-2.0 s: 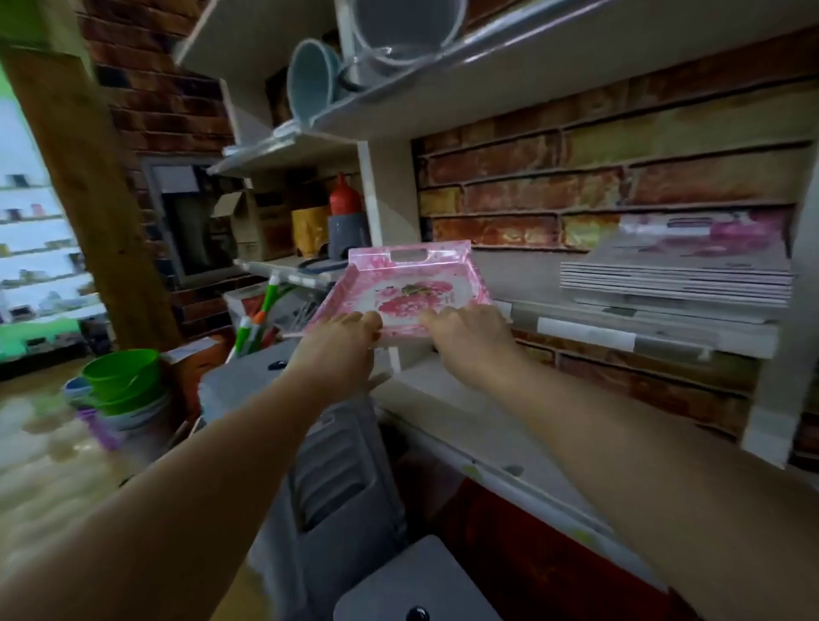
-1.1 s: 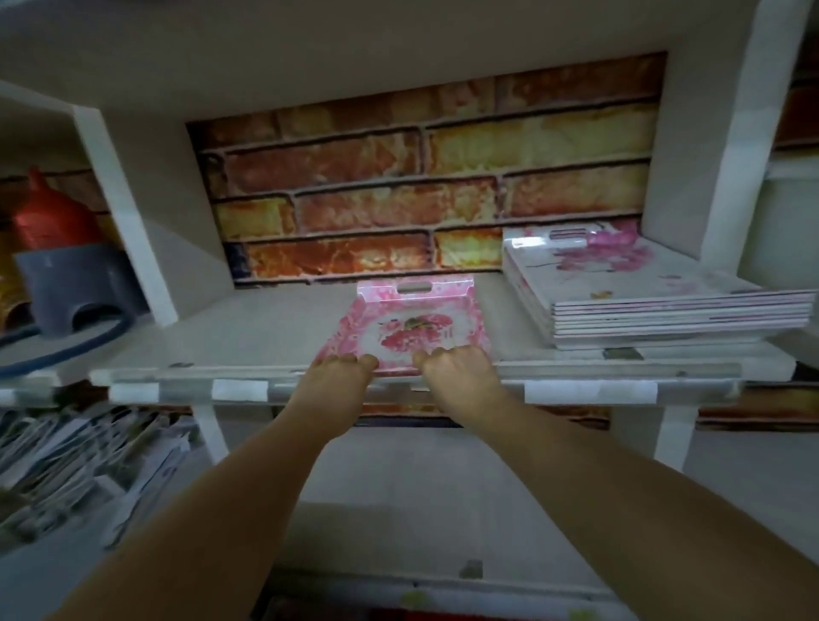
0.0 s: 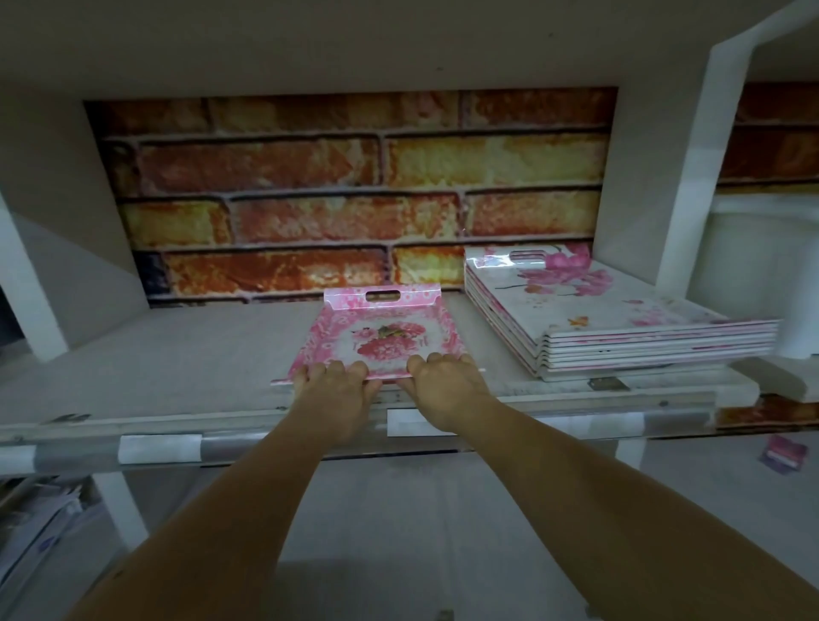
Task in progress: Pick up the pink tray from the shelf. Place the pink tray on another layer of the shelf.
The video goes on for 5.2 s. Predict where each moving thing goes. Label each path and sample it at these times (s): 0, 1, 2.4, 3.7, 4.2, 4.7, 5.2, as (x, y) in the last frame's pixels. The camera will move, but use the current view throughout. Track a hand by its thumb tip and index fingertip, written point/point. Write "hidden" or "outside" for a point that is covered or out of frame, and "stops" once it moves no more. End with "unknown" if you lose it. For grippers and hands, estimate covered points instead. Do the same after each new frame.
pink floral tray: (384, 338) (438, 313) stops
left hand: (374, 375)/(361, 376) (413, 345)/(401, 322) unknown
right hand: (400, 374)/(418, 366) (456, 359)/(461, 329) unknown

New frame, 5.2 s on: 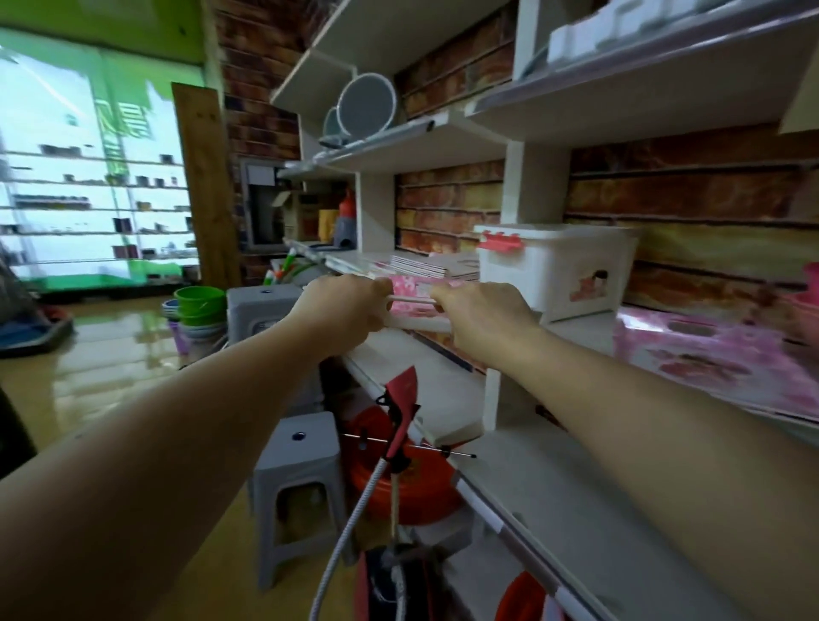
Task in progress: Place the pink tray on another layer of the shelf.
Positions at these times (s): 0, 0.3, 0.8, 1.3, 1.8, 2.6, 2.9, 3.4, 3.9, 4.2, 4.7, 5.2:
pink floral tray: (412, 300) (333, 281) (291, 246) (318, 240) (354, 243) (385, 248) (389, 253) (389, 255) (389, 255) (389, 255) (391, 254) (376, 250)
left hand: (374, 309)/(379, 296) (288, 294)/(299, 279) (237, 268)/(254, 238) (280, 262)/(292, 237) (329, 253)/(338, 242) (367, 250)/(374, 249) (372, 259)/(380, 258) (372, 268)/(381, 261) (373, 266)/(381, 261) (373, 266)/(381, 261) (375, 266)/(384, 262) (369, 250)/(377, 245)
right hand: (464, 306)/(436, 287) (365, 292)/(345, 271) (284, 256)/(282, 243) (310, 248)/(307, 235) (345, 252)/(347, 242) (380, 256)/(383, 249) (375, 263)/(389, 265) (379, 263)/(390, 266) (380, 264)/(390, 267) (380, 264)/(390, 267) (383, 264)/(393, 267) (370, 253)/(383, 247)

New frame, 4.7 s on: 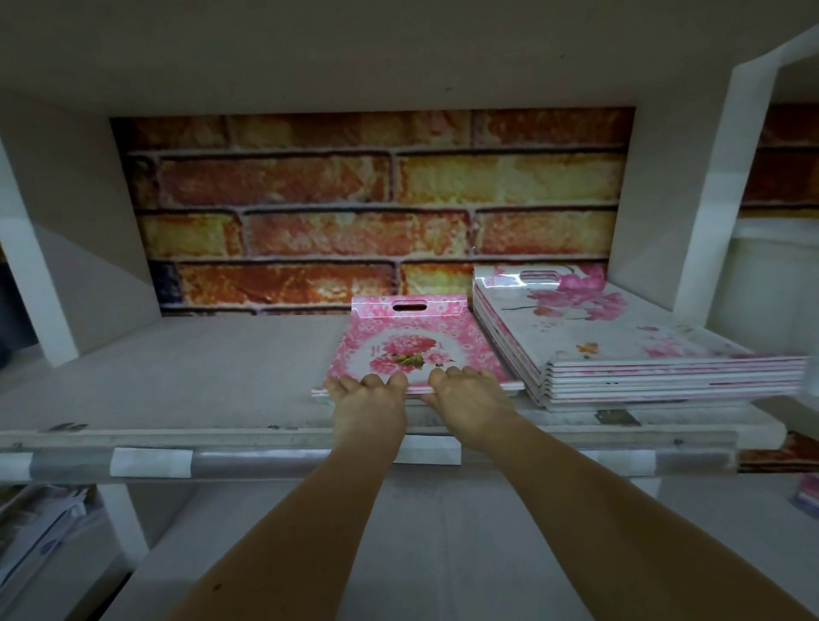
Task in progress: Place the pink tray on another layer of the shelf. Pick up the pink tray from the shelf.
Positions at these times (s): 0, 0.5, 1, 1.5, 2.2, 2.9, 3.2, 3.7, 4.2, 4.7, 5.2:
left hand: (381, 403)/(384, 377) (403, 370)/(387, 338) (553, 465)/(543, 406) outside outside outside outside outside outside outside unknown
right hand: (422, 390)/(436, 383) (410, 378)/(419, 339) (594, 471)/(597, 402) outside outside outside outside outside outside outside outside

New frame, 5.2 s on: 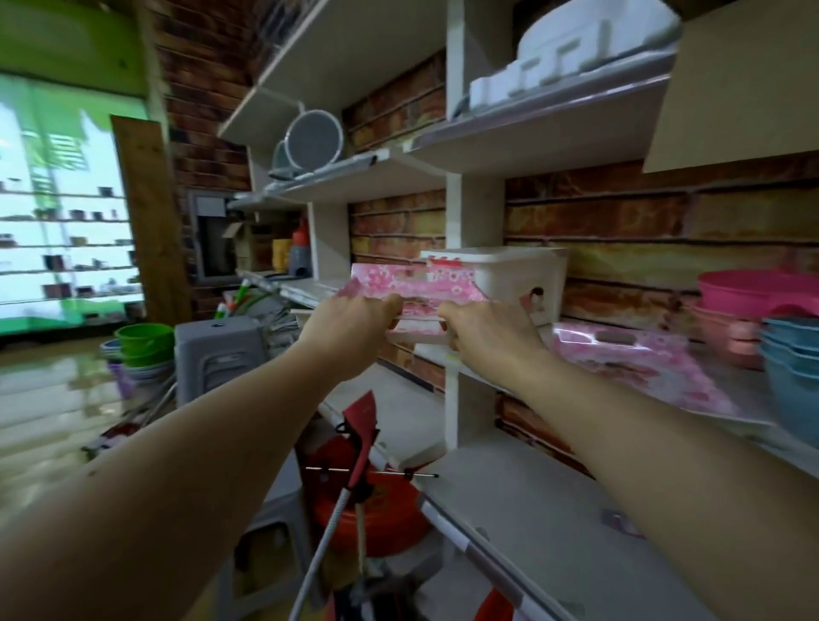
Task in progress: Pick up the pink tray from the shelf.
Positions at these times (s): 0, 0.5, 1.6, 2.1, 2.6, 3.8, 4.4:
pink floral tray: (412, 301) (311, 309) (306, 282) (369, 283) (400, 295) (420, 306) (428, 301)
left hand: (382, 318)/(392, 303) (257, 324)/(265, 310) (240, 283)/(251, 273) (288, 274)/(297, 270) (317, 277)/(322, 277) (336, 289)/(343, 290) (320, 277)/(330, 270)
right hand: (462, 321)/(445, 315) (325, 317)/(310, 309) (269, 281)/(265, 275) (305, 277)/(306, 269) (326, 282)/(329, 276) (338, 297)/(350, 290) (322, 286)/(336, 278)

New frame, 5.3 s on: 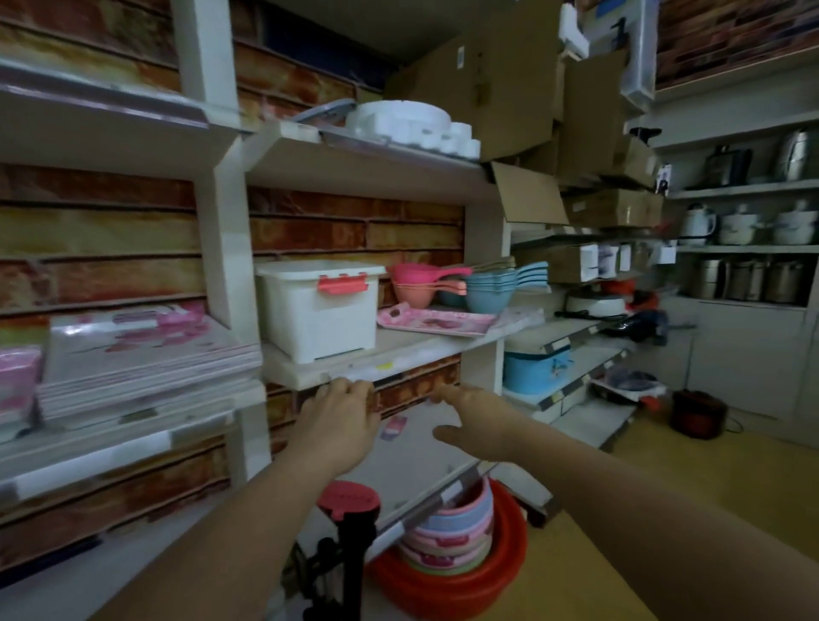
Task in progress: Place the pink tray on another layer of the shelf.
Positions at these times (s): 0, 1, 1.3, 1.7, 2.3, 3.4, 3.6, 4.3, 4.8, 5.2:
pink floral tray: (438, 320) (438, 320) (438, 320) (444, 320) (447, 321) (470, 373) (419, 396) outside outside outside
left hand: (380, 402)/(371, 381) (527, 321)/(515, 318) (515, 317)/(500, 312) (497, 321)/(480, 313) (492, 323)/(482, 320) (611, 359)/(591, 360) (593, 381)/(566, 375) (251, 524)/(158, 572) outside outside
right hand: (429, 427)/(429, 392) (558, 335)/(548, 323) (540, 325)/(528, 314) (508, 316)/(493, 305) (507, 314)/(497, 314) (563, 343)/(557, 336) (538, 360)/(528, 355) (273, 452)/(220, 462) outside outside

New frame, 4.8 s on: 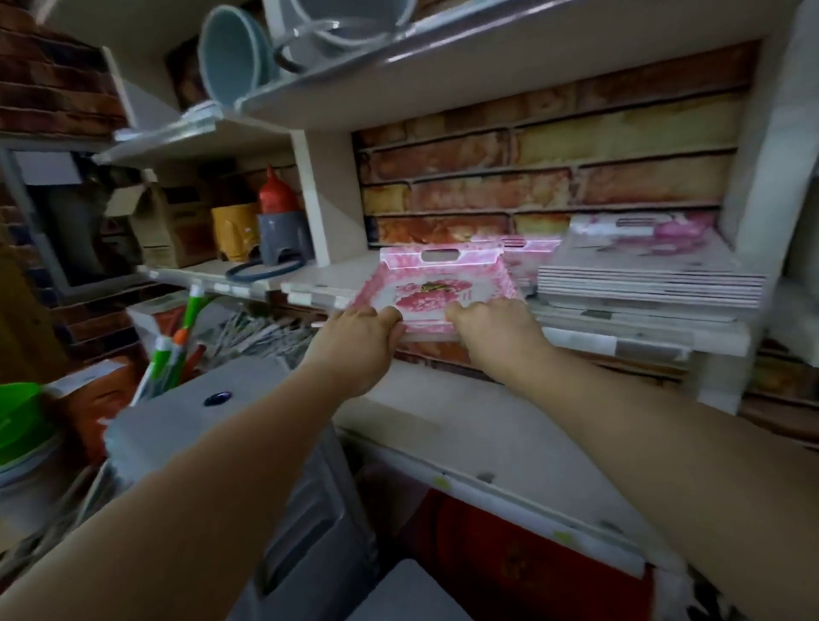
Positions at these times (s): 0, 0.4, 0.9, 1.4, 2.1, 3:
pink floral tray: (433, 292) (464, 276) (483, 263) (493, 265) (499, 268) (506, 263)
left hand: (402, 320)/(394, 315) (421, 290)/(424, 289) (431, 260)/(435, 260) (458, 275)/(457, 271) (460, 280)/(461, 272) (473, 276)/(471, 270)
right hand: (480, 323)/(455, 303) (485, 298)/(465, 281) (483, 274)/(477, 257) (478, 292)/(490, 270) (483, 285)/(495, 276) (498, 280)/(507, 273)

